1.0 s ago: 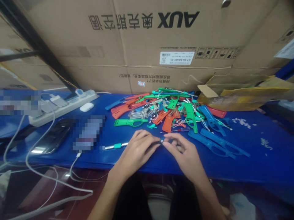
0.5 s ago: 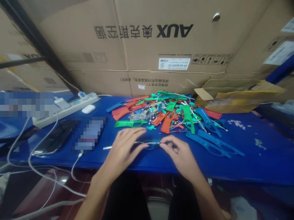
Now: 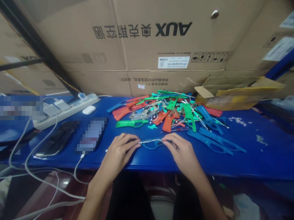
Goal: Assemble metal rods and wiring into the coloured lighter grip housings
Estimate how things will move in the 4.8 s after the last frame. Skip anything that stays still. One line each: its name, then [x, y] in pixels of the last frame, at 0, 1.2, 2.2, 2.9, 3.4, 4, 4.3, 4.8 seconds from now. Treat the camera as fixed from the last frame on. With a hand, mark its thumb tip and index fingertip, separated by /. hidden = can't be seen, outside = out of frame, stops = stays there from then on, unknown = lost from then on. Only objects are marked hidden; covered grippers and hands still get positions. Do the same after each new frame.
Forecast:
blue lighter grip housing: [152, 144] [151, 145] [157, 147] [158, 148] [157, 147] [154, 146] [154, 146] [154, 149]
metal rod with green collar and wiring: [140, 142] [141, 143] [113, 153] [119, 151] [121, 149] [146, 144] [110, 150] [112, 151]
left hand: [140, 145]/[143, 144] [140, 147]/[143, 146] [151, 144]/[151, 141] [157, 141]/[154, 141] [157, 141]/[156, 141] [145, 146]/[146, 144] stops
right hand: [165, 141]/[161, 143] [164, 142]/[159, 146] [167, 146]/[161, 147] [164, 148]/[162, 148] [163, 149]/[162, 147] [164, 149]/[163, 147] [164, 148]/[163, 147] [152, 144]/[150, 137]

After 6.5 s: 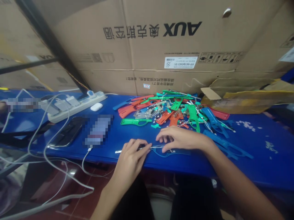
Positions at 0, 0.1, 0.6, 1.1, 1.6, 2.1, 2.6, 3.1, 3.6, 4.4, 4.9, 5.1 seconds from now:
blue lighter grip housing: [163, 151] [164, 151] [165, 151] [166, 148] [165, 148] [164, 147] [167, 147] [171, 147] [167, 146] [166, 147] [164, 149] [164, 149]
metal rod with green collar and wiring: [119, 152] [120, 150] [122, 154] [122, 155] [122, 154] [155, 147] [168, 143] [129, 149] [125, 148] [167, 142] [153, 149] [154, 149]
left hand: [148, 151]/[155, 145] [148, 151]/[155, 146] [154, 150]/[157, 149] [154, 149]/[155, 151] [154, 149]/[154, 151] [152, 149]/[153, 150] [164, 142]/[162, 140] [164, 141]/[163, 144] [163, 139]/[165, 141] [165, 142]/[166, 142] [158, 152]/[155, 145] [157, 152]/[157, 149]
right hand: [161, 152]/[157, 145] [163, 152]/[157, 145] [162, 149]/[157, 145] [179, 145]/[176, 141] [180, 151]/[174, 148] [178, 154]/[171, 148] [176, 154]/[170, 145] [177, 153]/[170, 145] [175, 155]/[170, 144] [169, 152]/[169, 143] [171, 150]/[169, 145] [172, 150]/[170, 146]

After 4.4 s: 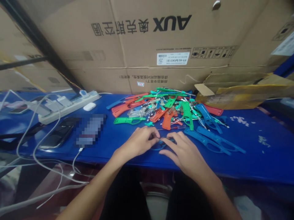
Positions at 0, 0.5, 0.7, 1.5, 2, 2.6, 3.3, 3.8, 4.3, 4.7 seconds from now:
metal rod with green collar and wiring: [160, 140] [146, 147] [147, 147] [116, 160] [121, 157] [117, 159] [146, 145] [145, 142] [146, 140] [119, 144]
small green trigger piece: [150, 124] [150, 124] [150, 124] [150, 124] [150, 124] [150, 124] [150, 124] [150, 124] [150, 124] [157, 130]
left hand: [158, 139]/[159, 140] [150, 150]/[147, 144] [149, 150]/[149, 148] [157, 142]/[156, 140] [156, 140]/[159, 139] [155, 142]/[158, 139] [144, 143]/[147, 146] [145, 142]/[146, 144] [144, 142]/[145, 142] [149, 125]/[150, 126]
right hand: [161, 150]/[162, 141] [163, 148]/[162, 143] [163, 148]/[162, 144] [163, 147]/[163, 144] [163, 147]/[161, 143] [162, 148]/[161, 144] [164, 145]/[163, 143] [168, 145]/[166, 140] [184, 136]/[178, 138] [177, 141]/[176, 150]

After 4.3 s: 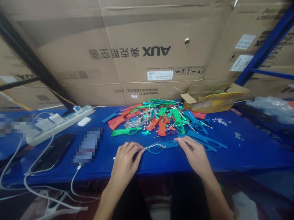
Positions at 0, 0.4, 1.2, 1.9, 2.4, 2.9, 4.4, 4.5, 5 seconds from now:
blue lighter grip housing: [157, 147] [158, 147] [165, 143] [159, 149] [159, 147] [159, 146] stops
metal rod with green collar and wiring: [145, 149] [120, 156] [120, 156] [119, 157] [117, 153] [118, 150] [122, 142] stops
small green trigger piece: [146, 133] [153, 138] [170, 149] [155, 149] [155, 147] [155, 146] [156, 143] stops
left hand: [143, 150]/[144, 151] [146, 134]/[147, 134] [169, 152]/[171, 149] [149, 148]/[151, 148] [152, 145]/[152, 147] [154, 145]/[153, 146] [156, 142]/[154, 144] stops
right hand: [177, 140]/[173, 142] [173, 145]/[172, 154] [172, 149]/[168, 148] [170, 149]/[162, 146] [169, 149]/[162, 146] [169, 149]/[162, 146] [166, 150]/[161, 144] stops

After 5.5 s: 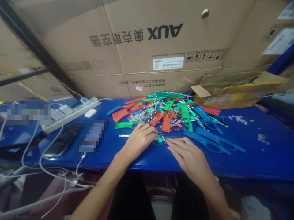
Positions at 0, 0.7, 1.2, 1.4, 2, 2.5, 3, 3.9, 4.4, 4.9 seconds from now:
blue lighter grip housing: [162, 141] [160, 143] [159, 141] [158, 143] [159, 144] [158, 147] [158, 144] stops
metal rod with green collar and wiring: [125, 136] [122, 140] [148, 139] [145, 140] [148, 140] [141, 142] [139, 138] [129, 140] stops
small green trigger piece: [161, 139] [158, 141] [158, 141] [157, 142] [159, 142] [158, 146] [155, 143] stops
left hand: [158, 137]/[157, 140] [151, 142]/[155, 135] [144, 146]/[148, 142] [144, 146]/[148, 144] [143, 146]/[148, 143] [142, 146]/[146, 146] [139, 143]/[142, 140] [177, 114]/[175, 109] [155, 105]/[150, 105] [154, 109]/[150, 109]
right hand: [170, 148]/[165, 142] [169, 148]/[163, 143] [165, 151]/[164, 143] [165, 151]/[164, 143] [166, 150]/[164, 144] [169, 151]/[166, 144] [192, 136]/[192, 135] [288, 142]/[272, 140] [230, 116]/[230, 118] [226, 117]/[228, 118]

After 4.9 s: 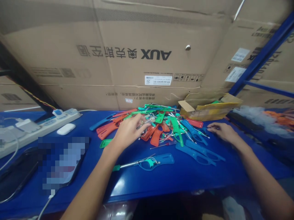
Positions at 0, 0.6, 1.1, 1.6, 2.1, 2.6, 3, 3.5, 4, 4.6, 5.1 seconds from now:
clear plastic fuel tank: [147, 122] [151, 123] [153, 122] [152, 125] [155, 128] [159, 129] stops
left hand: [148, 124]/[144, 124] [152, 125]/[149, 127] [153, 126]/[154, 124] [157, 130]/[156, 129] [158, 130]/[160, 126] [162, 130]/[159, 135] [160, 128]/[161, 126] [162, 130]/[161, 128] [162, 132]/[161, 129] [162, 131]/[162, 127] [164, 131]/[164, 129]
right hand: [207, 128]/[209, 129] [209, 128]/[208, 131] [209, 129]/[209, 131] [181, 120]/[180, 123] [167, 121]/[166, 123] [163, 123]/[164, 125] [163, 123]/[163, 125] [164, 124]/[162, 128] [164, 126]/[163, 130] [163, 126]/[163, 133] [163, 128]/[162, 130]

